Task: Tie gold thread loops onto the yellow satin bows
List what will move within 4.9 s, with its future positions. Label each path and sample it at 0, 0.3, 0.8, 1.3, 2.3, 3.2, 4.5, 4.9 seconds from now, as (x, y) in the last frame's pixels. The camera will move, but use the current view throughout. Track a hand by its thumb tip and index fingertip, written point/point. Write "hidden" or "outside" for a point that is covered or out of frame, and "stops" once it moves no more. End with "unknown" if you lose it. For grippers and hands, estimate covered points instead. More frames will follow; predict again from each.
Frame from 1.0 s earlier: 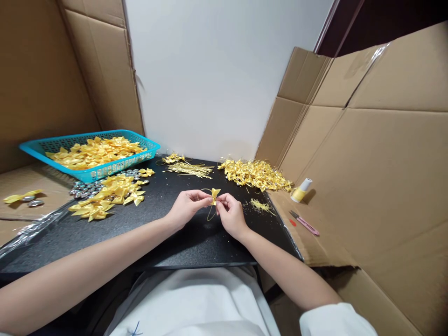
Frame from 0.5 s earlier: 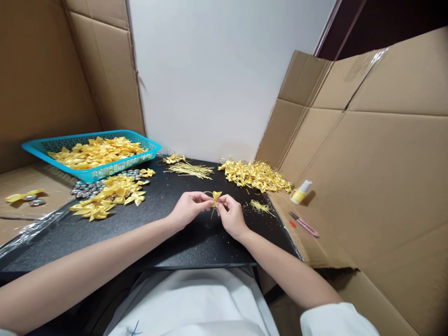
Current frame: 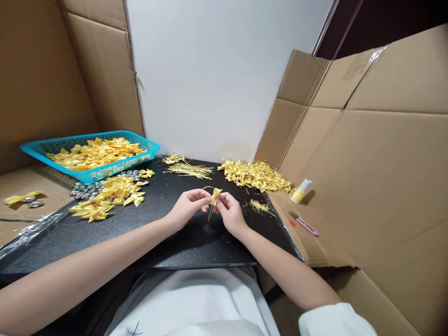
yellow satin bow: (215, 196) (215, 195) (215, 195) (214, 194) (210, 200) (210, 210) (206, 208) (203, 195)
gold thread: (211, 209) (210, 211) (212, 210) (211, 210) (226, 191) (222, 193) (200, 193) (203, 189)
left hand: (214, 200)/(212, 201) (214, 199)/(211, 202) (215, 200)/(213, 198) (215, 199)/(210, 201) (210, 202)/(207, 204) (211, 211)/(210, 212) (193, 172)/(189, 181) (205, 186)/(203, 195)
right hand: (215, 200)/(215, 201) (215, 201)/(215, 202) (217, 200)/(215, 202) (219, 199)/(218, 199) (257, 174)/(255, 178) (248, 166)/(247, 165) (203, 180)/(205, 181) (203, 188)/(203, 187)

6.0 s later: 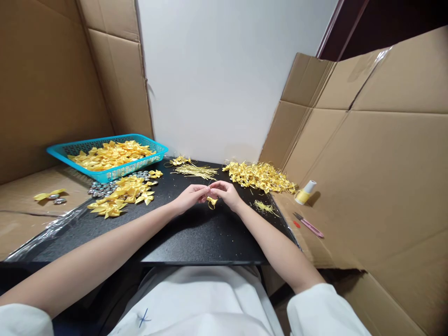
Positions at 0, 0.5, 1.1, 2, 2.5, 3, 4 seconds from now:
yellow satin bow: (212, 201) (211, 200) (203, 205) (201, 207) (206, 205) (206, 206) (208, 210)
gold thread: (211, 205) (208, 198) (210, 192) (206, 196) (213, 188) (212, 193) (213, 198)
left hand: (212, 189)/(213, 198) (209, 189)/(208, 199) (204, 194)/(197, 203) (208, 190)/(210, 202) (205, 193)/(212, 197) (207, 201)/(210, 198) (209, 199)/(209, 199)
right hand: (209, 190)/(210, 188) (211, 190)/(213, 188) (213, 188)/(215, 188) (209, 189)/(209, 190) (221, 180)/(221, 181) (216, 185)/(216, 185) (212, 190)/(213, 188)

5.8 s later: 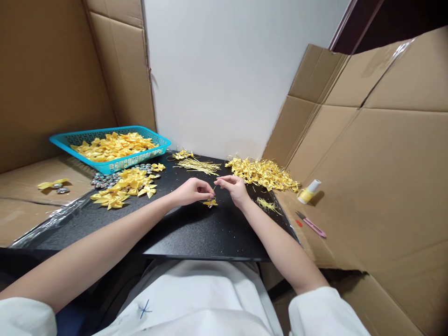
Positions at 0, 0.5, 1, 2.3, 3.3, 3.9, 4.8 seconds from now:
gold thread: (215, 188) (214, 187) (215, 186) (217, 184) (212, 197) (212, 215) (212, 214)
left hand: (213, 197)/(213, 198) (208, 199)/(208, 198) (205, 199)/(206, 197) (209, 199)/(203, 196) (210, 195)/(200, 193) stops
right hand: (217, 181)/(217, 180) (221, 178)/(221, 178) (222, 176)/(222, 177) (225, 174)/(225, 174) (221, 194)/(217, 191) (212, 200)/(213, 198) (214, 202)/(216, 197)

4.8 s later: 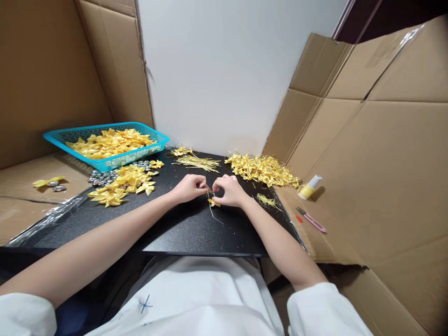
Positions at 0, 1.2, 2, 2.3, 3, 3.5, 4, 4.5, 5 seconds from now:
left hand: (207, 190)/(198, 188) (205, 189)/(197, 187) (206, 189)/(198, 187) (208, 190)/(200, 187) (211, 196)/(208, 196) stops

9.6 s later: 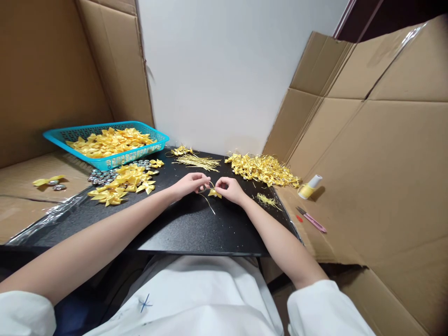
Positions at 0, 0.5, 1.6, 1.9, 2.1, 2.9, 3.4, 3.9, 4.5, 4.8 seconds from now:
left hand: (213, 180)/(208, 186) (215, 192)/(211, 194) (212, 194)/(211, 194) (212, 191)/(210, 194) (210, 192)/(208, 195) (209, 192)/(209, 193) (208, 207)/(202, 202) (203, 198)/(203, 197) (211, 194)/(207, 196) (209, 188)/(208, 189)

